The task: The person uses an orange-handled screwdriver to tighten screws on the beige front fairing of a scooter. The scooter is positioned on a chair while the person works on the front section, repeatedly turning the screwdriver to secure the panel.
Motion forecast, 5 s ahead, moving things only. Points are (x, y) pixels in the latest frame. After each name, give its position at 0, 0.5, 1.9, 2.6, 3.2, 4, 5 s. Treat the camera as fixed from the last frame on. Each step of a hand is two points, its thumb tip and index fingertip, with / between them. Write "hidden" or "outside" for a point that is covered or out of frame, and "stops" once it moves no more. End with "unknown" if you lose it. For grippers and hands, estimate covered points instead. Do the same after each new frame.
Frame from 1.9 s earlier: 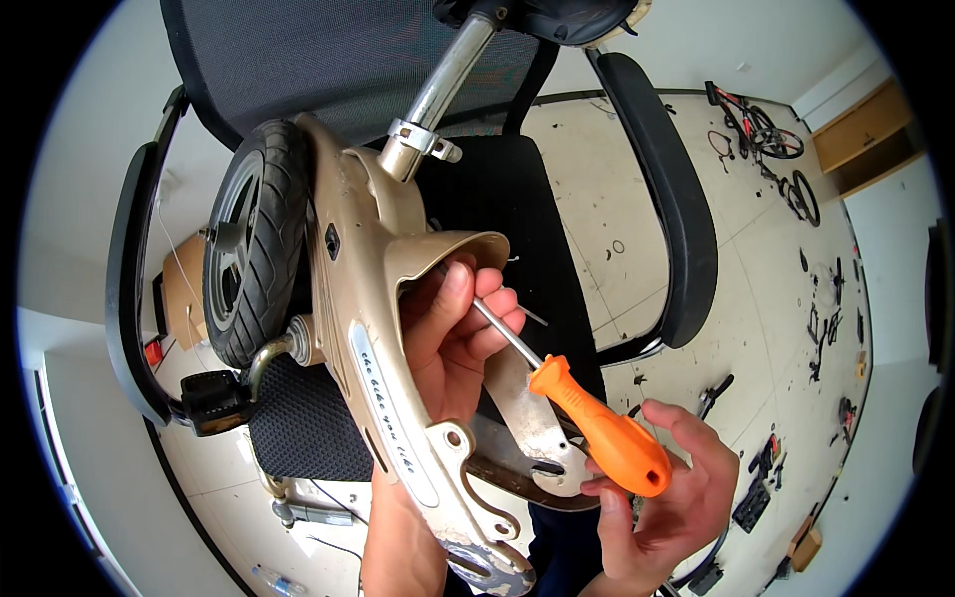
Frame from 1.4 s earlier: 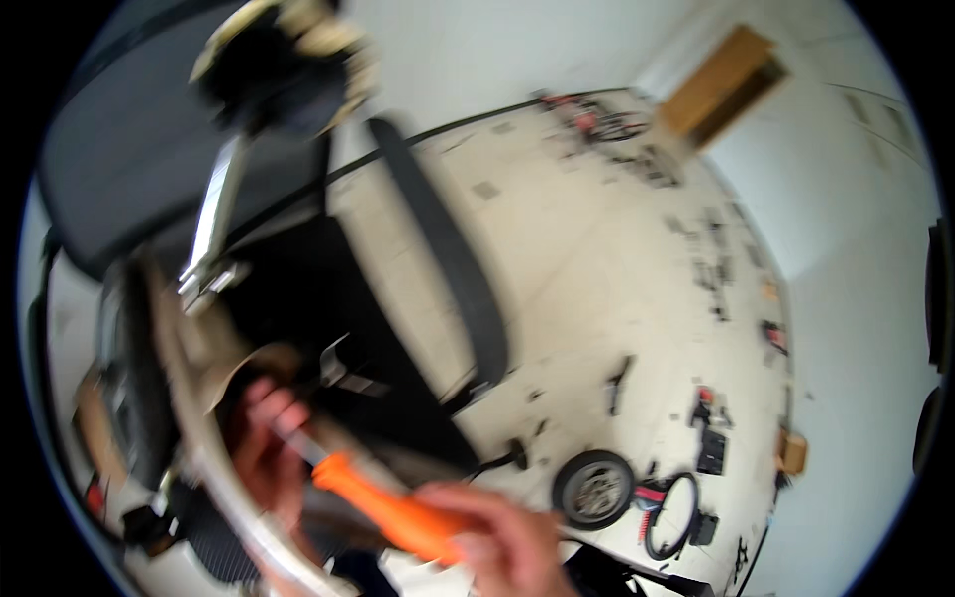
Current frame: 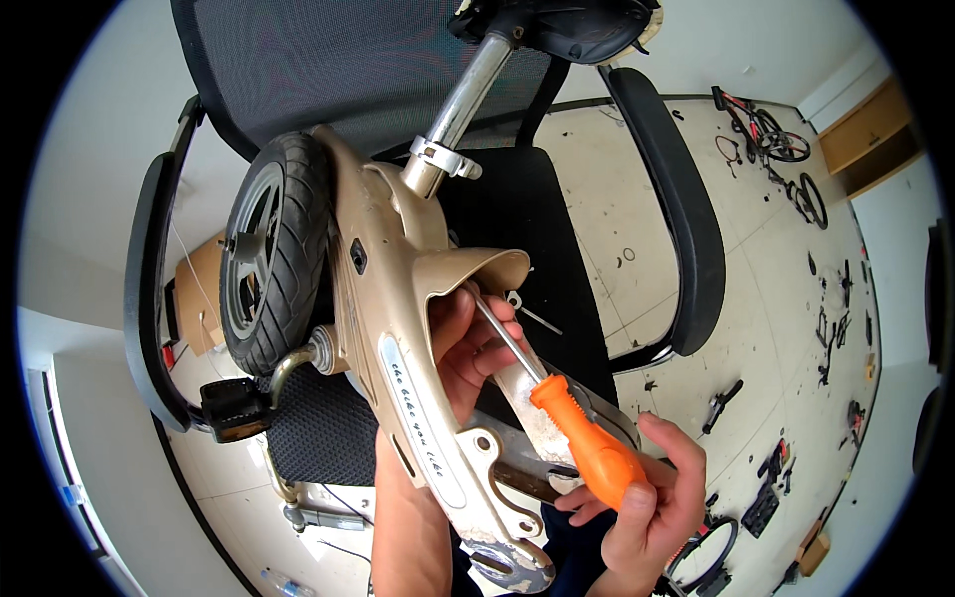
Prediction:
orange-handled screwdriver: (575, 421) (580, 416) (478, 463) (457, 456) (451, 456) stops
left hand: (454, 291)/(481, 284) (475, 311)/(497, 300) (394, 373)/(405, 339) (393, 373)/(384, 329) (386, 370)/(389, 331) (385, 365)/(389, 328) (373, 357)/(395, 332)
right hand: (646, 474)/(650, 418) (587, 492)/(656, 417) (487, 500)/(492, 468) (481, 499)/(491, 452) (467, 503)/(478, 452) (491, 489)/(453, 457) (448, 500)/(461, 453)

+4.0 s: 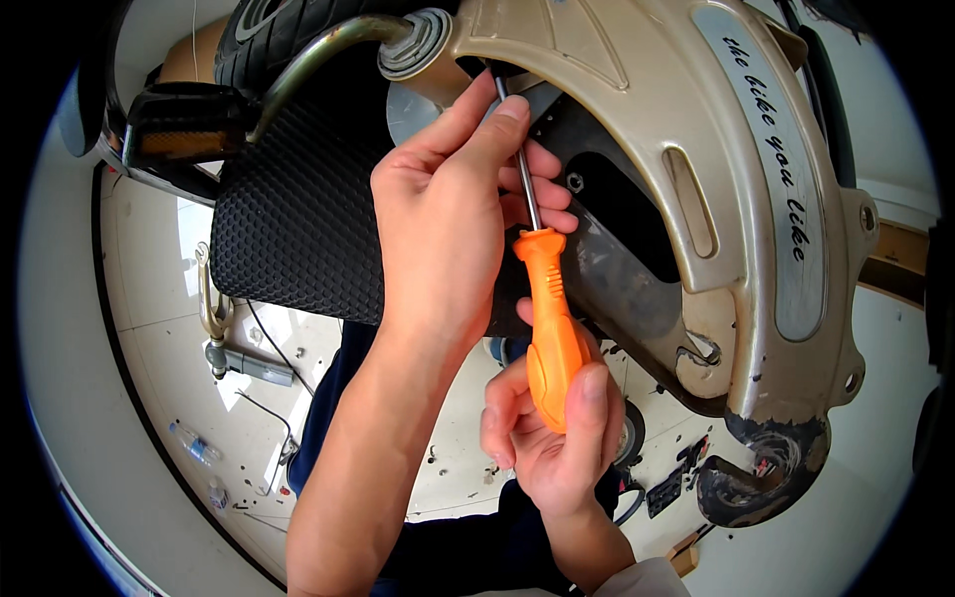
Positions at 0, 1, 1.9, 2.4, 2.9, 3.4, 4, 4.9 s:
orange-handled screwdriver: (548, 293) (550, 289) (543, 288) (504, 294) (542, 290) (563, 293) (563, 293) (538, 296)
left hand: (509, 116)/(509, 85) (503, 93)/(525, 89) (522, 100)/(539, 122) (493, 97)/(536, 117) (540, 138)/(521, 153) (520, 125)/(553, 135) (519, 128)/(549, 132) (496, 107)/(534, 108)
right hand: (611, 360)/(527, 302) (508, 369)/(573, 293) (493, 369)/(552, 303) (533, 407)/(449, 362) (508, 386)/(543, 307) (618, 380)/(479, 343) (591, 419)/(493, 325) (566, 371)/(486, 317)

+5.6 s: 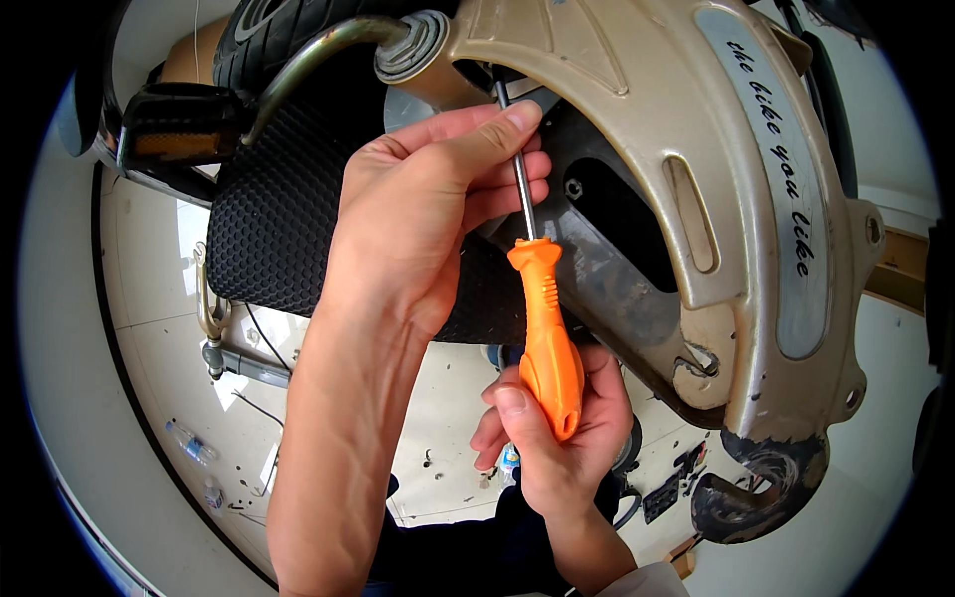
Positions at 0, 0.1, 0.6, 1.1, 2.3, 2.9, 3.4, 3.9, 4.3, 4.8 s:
orange-handled screwdriver: (542, 298) (551, 297) (535, 300) (534, 310) (544, 296) (533, 295) (527, 291) (522, 287) (543, 292) (544, 290)
left hand: (530, 115)/(531, 119) (528, 114)/(535, 121) (511, 112)/(534, 127) (549, 141)/(528, 139) (544, 122)/(505, 103) (527, 119)/(500, 100) (371, 154)/(373, 135) (509, 106)/(535, 129) (522, 94)/(547, 120) (526, 101)/(545, 126)
right hand: (510, 386)/(530, 342) (547, 377)/(529, 344) (598, 344)/(461, 356) (531, 376)/(505, 321) (547, 348)/(521, 292) (515, 362)/(529, 292) (444, 377)/(459, 315) (507, 358)/(492, 328) (593, 331)/(546, 367) (535, 360)/(520, 313)

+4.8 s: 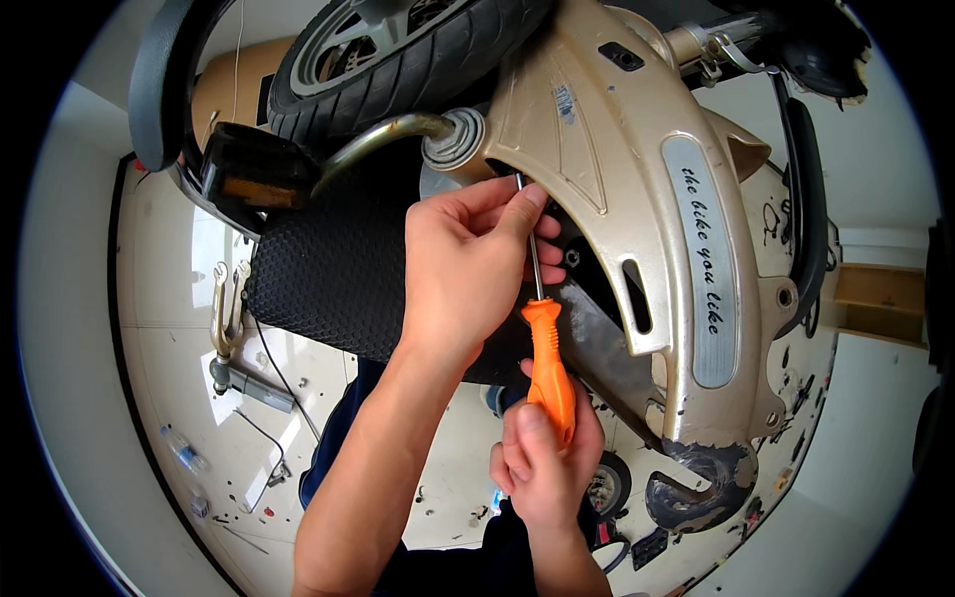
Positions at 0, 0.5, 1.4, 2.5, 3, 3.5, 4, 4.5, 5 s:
orange-handled screwdriver: (545, 343) (569, 337) (475, 415) (654, 380) (658, 375) (657, 374) (652, 376) (655, 376) (645, 366)
beige scooter frame: (634, 172) (634, 172) (634, 172) (640, 207) (646, 215) (639, 212) (644, 216) (636, 212) (659, 214)
left hand: (542, 189)/(555, 208) (546, 184)/(568, 204) (453, 196)/(471, 206) (617, 386)/(605, 300) (626, 383)/(593, 346) (615, 382)/(579, 370) (616, 388)/(572, 386) (616, 391)/(590, 374) (616, 394)/(593, 365)
right hand: (534, 400)/(524, 361) (590, 385)/(545, 366) (449, 429)/(453, 402) (634, 396)/(633, 389) (635, 389)/(634, 386) stops

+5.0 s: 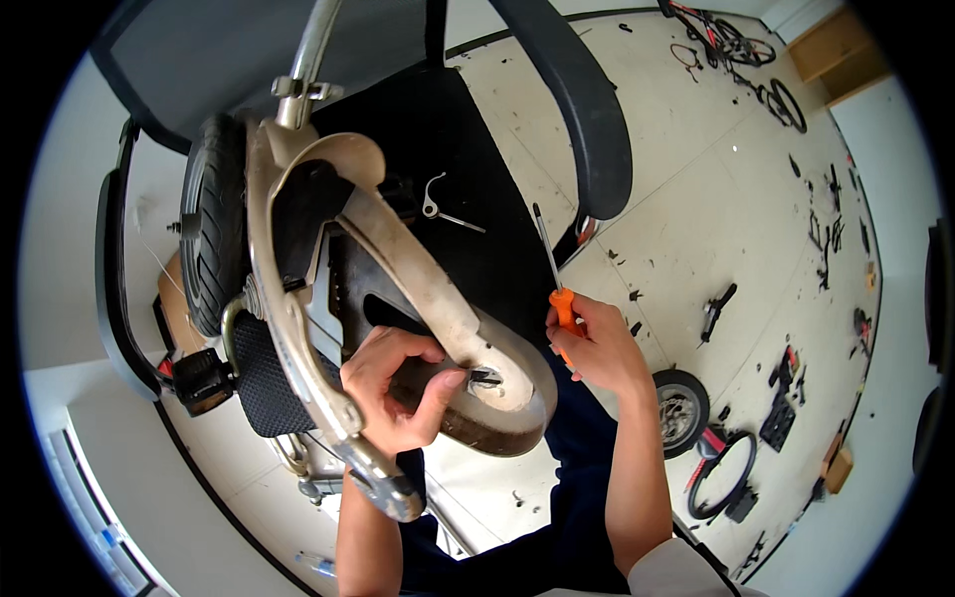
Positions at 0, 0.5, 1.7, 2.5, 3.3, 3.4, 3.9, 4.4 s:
orange-handled screwdriver: (563, 306) (550, 311) (565, 301) (562, 303) (559, 303) (560, 303) (466, 314) (355, 357)
beige scooter frame: (298, 276) (290, 240) (313, 279) (309, 276) (309, 285) (308, 285) (295, 259) (386, 243)
left hand: (458, 373)/(433, 359) (425, 393)/(393, 366) (462, 375)/(452, 363) (483, 380)/(464, 358) (485, 373)/(463, 361) (481, 380)/(457, 363) (410, 391)/(399, 394) (421, 325)/(396, 328)
right hand: (557, 331)/(557, 327) (554, 340)/(555, 332) (558, 324)/(558, 320) (552, 320)/(563, 317) (553, 325)/(559, 319) (551, 325)/(553, 320) (463, 337)/(462, 343) (362, 384)/(361, 383)

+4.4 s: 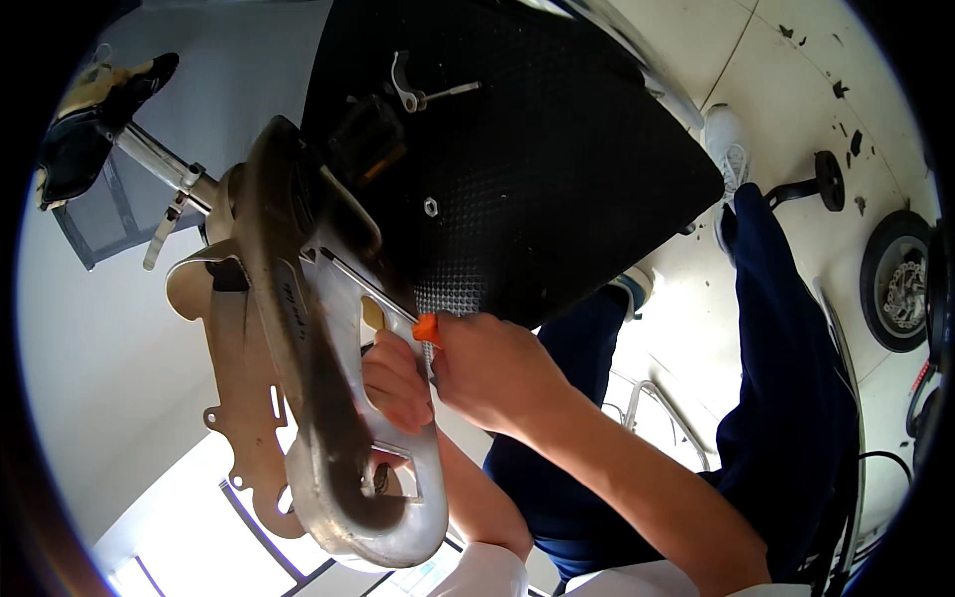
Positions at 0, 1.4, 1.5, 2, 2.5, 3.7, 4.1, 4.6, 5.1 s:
orange-handled screwdriver: (425, 327) (540, 175) (512, 193) (475, 178) (464, 188) (431, 213) (410, 188) (332, 277) (256, 341)
beige scooter frame: (261, 298) (291, 294) (304, 299) (314, 286) (308, 291) (288, 302) (307, 295) (319, 288) (343, 257)
left hand: (400, 318)/(397, 317) (447, 358)/(481, 345) (463, 364)/(487, 355) (444, 347)/(464, 344) (385, 347)/(408, 336) (377, 367)/(412, 359) (388, 353)/(422, 351) (398, 323)/(428, 320) (444, 302)/(459, 312)
right hand: (436, 357)/(446, 350) (536, 249)/(541, 222) (512, 247)/(508, 221) (467, 229)/(472, 190) (455, 188)/(443, 171) (482, 278)/(422, 193) (489, 286)/(411, 168) (393, 344)/(290, 224) (299, 384)/(213, 332)

